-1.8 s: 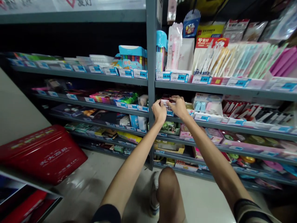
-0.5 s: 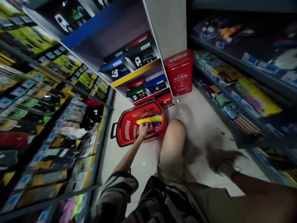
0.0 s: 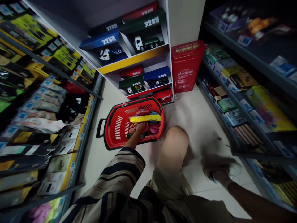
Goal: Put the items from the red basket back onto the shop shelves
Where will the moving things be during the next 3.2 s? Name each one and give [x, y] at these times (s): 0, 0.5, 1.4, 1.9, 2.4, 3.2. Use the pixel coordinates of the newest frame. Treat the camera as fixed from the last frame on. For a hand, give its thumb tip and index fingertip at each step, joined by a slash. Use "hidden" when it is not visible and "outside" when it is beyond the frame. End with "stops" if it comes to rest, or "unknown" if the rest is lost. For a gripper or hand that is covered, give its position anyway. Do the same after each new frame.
red pencil pack: hidden [137, 114] outside outside hidden hidden

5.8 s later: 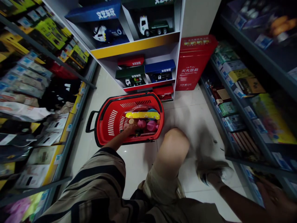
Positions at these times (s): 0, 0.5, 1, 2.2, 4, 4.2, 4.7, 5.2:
green pencil box: hidden hidden [215, 95] outside hidden hidden hidden hidden

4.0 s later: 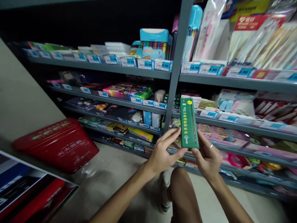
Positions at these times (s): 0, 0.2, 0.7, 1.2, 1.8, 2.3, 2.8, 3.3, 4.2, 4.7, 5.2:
green pencil box: [189, 123] [194, 110] [161, 107] [161, 93] [163, 92] [163, 91] [159, 86] hidden hidden hidden hidden
left hand: [186, 150]/[183, 128] [194, 131]/[191, 113] [159, 128]/[156, 113] [159, 98]/[160, 94] [166, 92]/[166, 93] [166, 95]/[168, 94] [162, 90]/[164, 86] [147, 167]/[146, 168] outside unknown
right hand: [192, 146]/[199, 130] [196, 131]/[201, 116] [165, 127]/[167, 111] [160, 102]/[163, 97] [174, 113]/[175, 105] [176, 116]/[177, 109] [176, 118]/[176, 112] [166, 112]/[166, 108] unknown

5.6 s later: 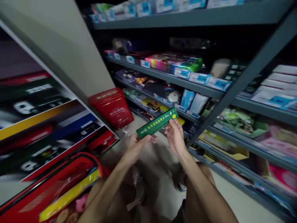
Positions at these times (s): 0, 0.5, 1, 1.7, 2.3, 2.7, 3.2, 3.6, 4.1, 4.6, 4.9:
green pencil box: [157, 123] [174, 119] [168, 115] [178, 109] outside [295, 57] [287, 55] [272, 61] [260, 66] [257, 64] hidden
left hand: [150, 136]/[149, 128] [171, 140]/[167, 124] [164, 136]/[161, 121] [172, 132]/[169, 119] outside/[295, 84] outside/[275, 54] outside/[266, 56] [274, 62]/[258, 73] [267, 59]/[250, 72] [227, 61]/[227, 67] [222, 60]/[223, 64]
right hand: [168, 119]/[169, 122] [179, 121]/[181, 114] [164, 138]/[174, 117] [173, 134]/[186, 116] [289, 115]/outside outside/[294, 54] outside/[270, 65] [275, 64]/[270, 61] [263, 61]/[261, 63] [269, 61]/[260, 70] [270, 66]/[262, 69]

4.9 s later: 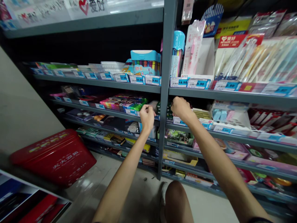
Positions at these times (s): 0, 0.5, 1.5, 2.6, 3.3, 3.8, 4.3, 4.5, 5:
green pencil box: hidden hidden hidden hidden hidden [64, 201] [125, 159] [125, 157] [126, 156]
left hand: [151, 106]/[153, 108] [158, 105]/[160, 104] [160, 106]/[165, 102] unknown

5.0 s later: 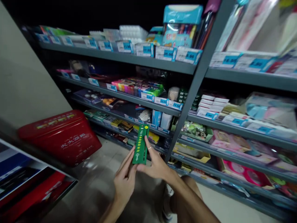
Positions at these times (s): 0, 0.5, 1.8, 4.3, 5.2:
green pencil box: [141, 144] [225, 122] [198, 92] hidden hidden
red pencil pack: hidden hidden hidden outside [140, 150]
left hand: [135, 165]/[134, 153] [210, 148]/[219, 127] [198, 107]/[199, 106] outside [139, 163]/[136, 151]
right hand: [137, 169]/[147, 137] [206, 150]/[231, 123] [196, 92]/[199, 92] [114, 215]/[111, 195] [144, 156]/[143, 149]

